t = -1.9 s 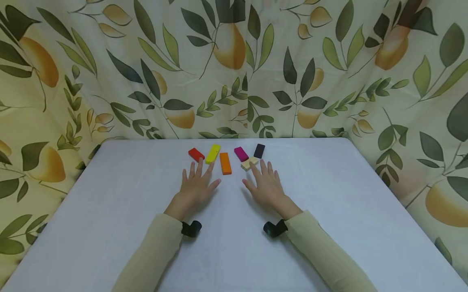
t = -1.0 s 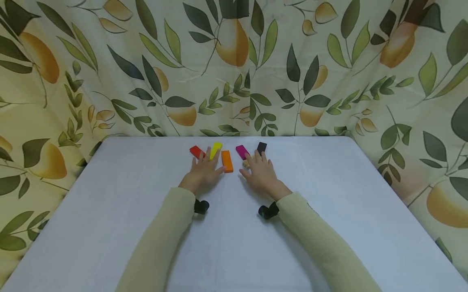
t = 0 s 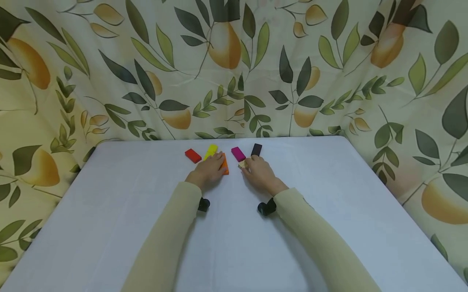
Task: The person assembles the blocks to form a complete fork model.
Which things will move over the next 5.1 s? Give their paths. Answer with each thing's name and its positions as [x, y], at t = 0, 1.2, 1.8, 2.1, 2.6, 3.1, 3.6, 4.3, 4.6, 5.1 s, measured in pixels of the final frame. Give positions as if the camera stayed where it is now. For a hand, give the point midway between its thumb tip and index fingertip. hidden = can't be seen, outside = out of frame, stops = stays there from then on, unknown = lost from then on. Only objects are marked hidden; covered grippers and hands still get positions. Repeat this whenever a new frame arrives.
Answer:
orange block: [224, 165] [225, 168] [226, 170] [226, 171] [225, 174] [225, 176] [225, 178] [226, 180] stops
natural wood block: [244, 164] [243, 172] [243, 176] [242, 178] [242, 181] [242, 184] [242, 187] [241, 189] [241, 191] [241, 196]
left hand: [235, 162] [235, 168] [236, 170] [237, 171] [237, 174] [237, 176] [237, 178] [237, 180] unknown
right hand: [252, 166] [253, 175] [252, 180] [252, 181] [251, 184] [251, 186] [251, 189] [251, 192] [251, 195] [251, 198]

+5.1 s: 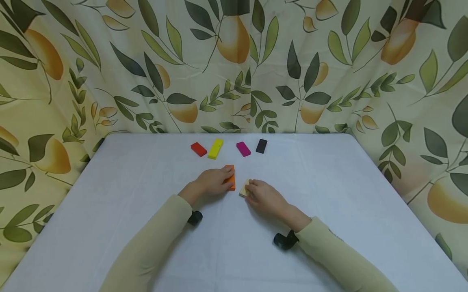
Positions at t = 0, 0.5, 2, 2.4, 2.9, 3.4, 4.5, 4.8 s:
natural wood block: [245, 189] [244, 192] [237, 205] [232, 208] [229, 208] [229, 207] stops
right hand: [255, 192] [254, 196] [246, 210] [242, 213] [239, 213] [238, 212] stops

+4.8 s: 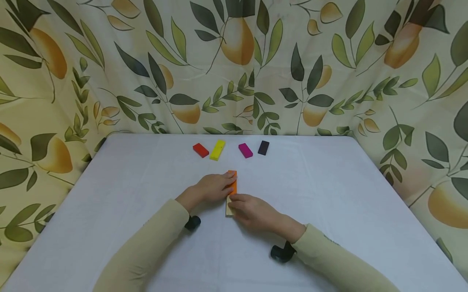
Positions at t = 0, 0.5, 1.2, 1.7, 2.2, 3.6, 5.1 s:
yellow block: [217, 149] [217, 149] [217, 149] [217, 149] [219, 148] [222, 151] [228, 159]
left hand: [243, 184] [244, 182] [239, 169] [230, 154] [225, 152] [228, 161] [233, 163]
right hand: [240, 211] [238, 206] [239, 198] stops

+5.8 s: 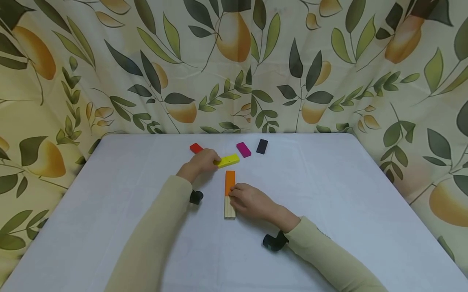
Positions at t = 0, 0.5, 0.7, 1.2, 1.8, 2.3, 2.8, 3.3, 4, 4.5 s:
yellow block: [227, 161] [230, 162] [232, 163] [233, 164] [233, 166] [233, 167] [233, 168] [233, 168] [237, 168] [237, 168]
left hand: [228, 164] [230, 163] [232, 164] [232, 165] [233, 166] [233, 167] [233, 167] [233, 168] [236, 166] [243, 174]

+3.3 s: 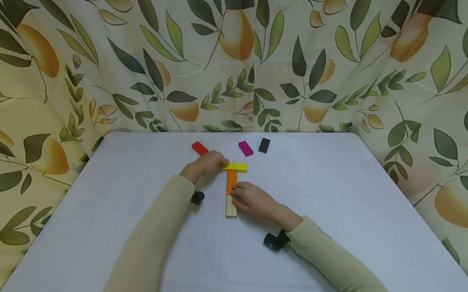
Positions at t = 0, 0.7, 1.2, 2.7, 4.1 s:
left hand: [235, 166] [237, 165] [245, 172] stops
right hand: [239, 198] [239, 196] [239, 196] [256, 162] [272, 147]

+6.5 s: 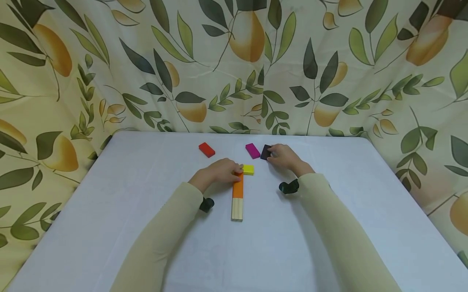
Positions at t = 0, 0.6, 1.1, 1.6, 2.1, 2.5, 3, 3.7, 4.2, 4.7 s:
black block: [266, 152] [263, 153] [260, 154] [258, 155] [257, 156] [256, 157] [255, 157] stops
right hand: [276, 155] [273, 155] [270, 156] [268, 158] [266, 158] [265, 159] [264, 160] stops

